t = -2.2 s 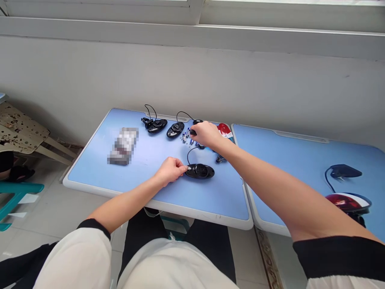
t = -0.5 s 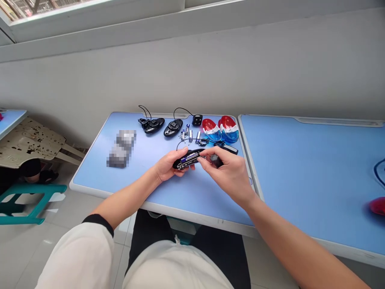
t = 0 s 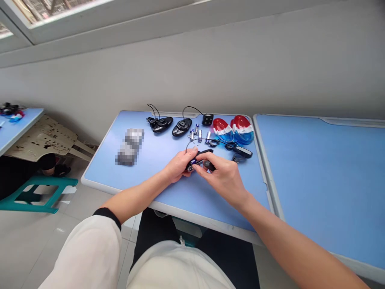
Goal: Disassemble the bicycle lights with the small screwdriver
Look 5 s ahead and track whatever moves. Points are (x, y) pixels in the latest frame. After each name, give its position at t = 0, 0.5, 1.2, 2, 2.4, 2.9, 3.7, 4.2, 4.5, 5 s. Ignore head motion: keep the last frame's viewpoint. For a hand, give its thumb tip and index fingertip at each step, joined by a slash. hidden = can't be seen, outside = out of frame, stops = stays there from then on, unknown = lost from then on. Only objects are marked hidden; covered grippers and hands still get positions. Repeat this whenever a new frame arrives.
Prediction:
small black-handled screwdriver: (209, 166) (208, 169) (207, 175) (210, 172) (210, 170) (212, 172) (207, 170) (211, 119) (208, 125) (239, 168)
black oval bicycle light base with cable: (199, 160) (198, 168) (205, 165) (204, 163) (204, 162) (205, 164) (202, 159) (203, 160) (200, 161) (200, 158)
blue and silver AA battery: hidden hidden hidden hidden hidden hidden (202, 165) (206, 130) (207, 137) (211, 135)
left hand: (202, 147)/(197, 160) (203, 153)/(201, 166) (208, 153)/(199, 166) (206, 152)/(198, 166) (202, 154)/(198, 167) (204, 154)/(200, 167) (199, 150)/(200, 162) (200, 152)/(199, 163) (197, 147)/(201, 161) (196, 146)/(211, 159)
right hand: (197, 164)/(197, 163) (203, 169)/(202, 170) (207, 174)/(197, 171) (205, 172)/(200, 171) (204, 170)/(201, 169) (206, 173)/(205, 173) (205, 167)/(200, 165) (205, 127)/(208, 127) (204, 129)/(208, 129) (218, 162)/(225, 156)

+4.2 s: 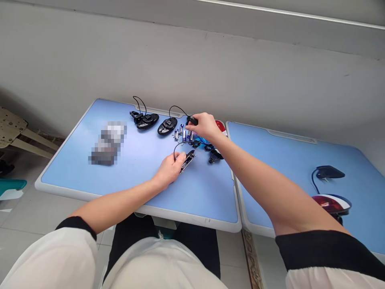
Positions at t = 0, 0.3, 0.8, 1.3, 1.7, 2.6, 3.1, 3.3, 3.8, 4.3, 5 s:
small black-handled screwdriver: (194, 121) (190, 126) (219, 169) (210, 171) (202, 174) (202, 170) (222, 151) (198, 185) (221, 125) (184, 122) (227, 149)
black oval bicycle light base with cable: (187, 161) (184, 161) (185, 159) (188, 158) (191, 160) (190, 160) (188, 155) (188, 152) (194, 162) (193, 164) (186, 160)
blue and silver AA battery: (188, 131) (188, 137) (195, 137) (195, 137) (195, 137) (195, 137) (195, 137) (195, 137) (195, 137) hidden hidden
blue and silver AA battery: hidden hidden (189, 161) (190, 162) (191, 163) (195, 161) (195, 185) (192, 193) (209, 130) (180, 133) hidden
left hand: (184, 153)/(182, 163) (182, 148)/(185, 161) (181, 147)/(195, 159) (184, 147)/(192, 159) (187, 152)/(183, 154) (189, 152)/(182, 156) (186, 148)/(179, 153) (186, 146)/(179, 151) (197, 168)/(190, 160) (198, 171)/(190, 162) (190, 153)/(185, 158)
right hand: (187, 128)/(190, 128) (186, 130)/(190, 130) (202, 163)/(207, 157) (198, 160)/(201, 159) (195, 159)/(198, 158) (198, 161)/(199, 158) (210, 153)/(212, 157) (185, 185)/(191, 188) (205, 130)/(214, 135) (180, 128)/(181, 128) (215, 155)/(217, 151)

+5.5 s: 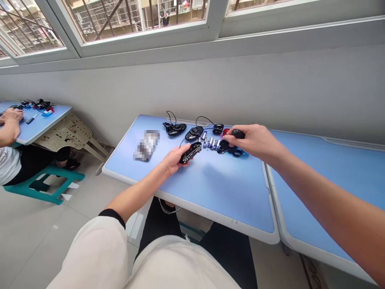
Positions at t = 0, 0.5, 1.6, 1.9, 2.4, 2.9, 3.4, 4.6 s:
small black-handled screwdriver: (238, 134) hidden (203, 122) (250, 180) (366, 282) outside (327, 235) (258, 149)
black oval bicycle light base with cable: (190, 153) (173, 138) (181, 134) stops
red, white and blue bicycle light with wired switch: outside outside outside outside outside outside (226, 166) (210, 161)
left hand: (191, 143)/(192, 150) (178, 144)/(171, 136) (182, 142)/(177, 133) (186, 153)/(187, 147) (363, 226)/(382, 204) outside (232, 177)/(229, 160) (209, 167)/(214, 156)

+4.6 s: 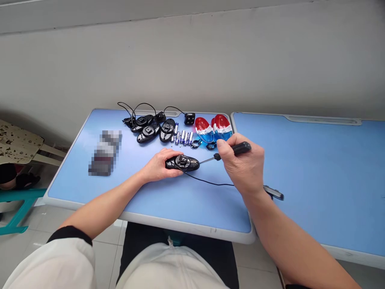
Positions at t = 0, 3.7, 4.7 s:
small black-handled screwdriver: (232, 152) (214, 155) (213, 154)
left hand: (181, 173)/(185, 157) (184, 180)/(188, 161) (183, 174)/(186, 156)
right hand: (217, 140)/(230, 156) (203, 156)/(210, 156) (202, 151)/(216, 153)

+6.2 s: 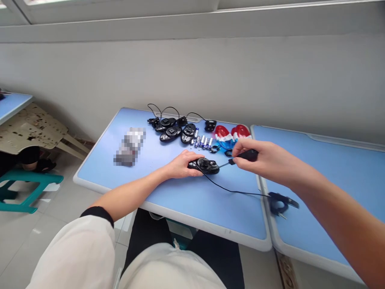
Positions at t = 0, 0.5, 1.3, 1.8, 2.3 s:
small black-handled screwdriver: (242, 157) (243, 153) (222, 143) (204, 149) (196, 150)
left hand: (204, 176)/(209, 160) (203, 173)/(208, 158) (203, 175)/(201, 161) (201, 175)/(202, 163) (201, 176)/(199, 165)
right hand: (233, 161)/(237, 160) (234, 158)/(240, 153) (214, 147)/(221, 147) (196, 154)/(200, 154) (192, 155)/(196, 152)

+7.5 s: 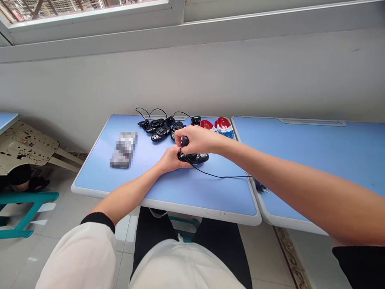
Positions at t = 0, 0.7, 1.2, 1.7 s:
small black-handled screwdriver: (184, 142) (227, 126) (218, 137) (210, 141)
left hand: (193, 166)/(188, 158) (193, 166)/(197, 150) stops
right hand: (186, 150)/(182, 147) (212, 135)/(222, 131) (209, 143)/(215, 141) (204, 148)/(209, 147)

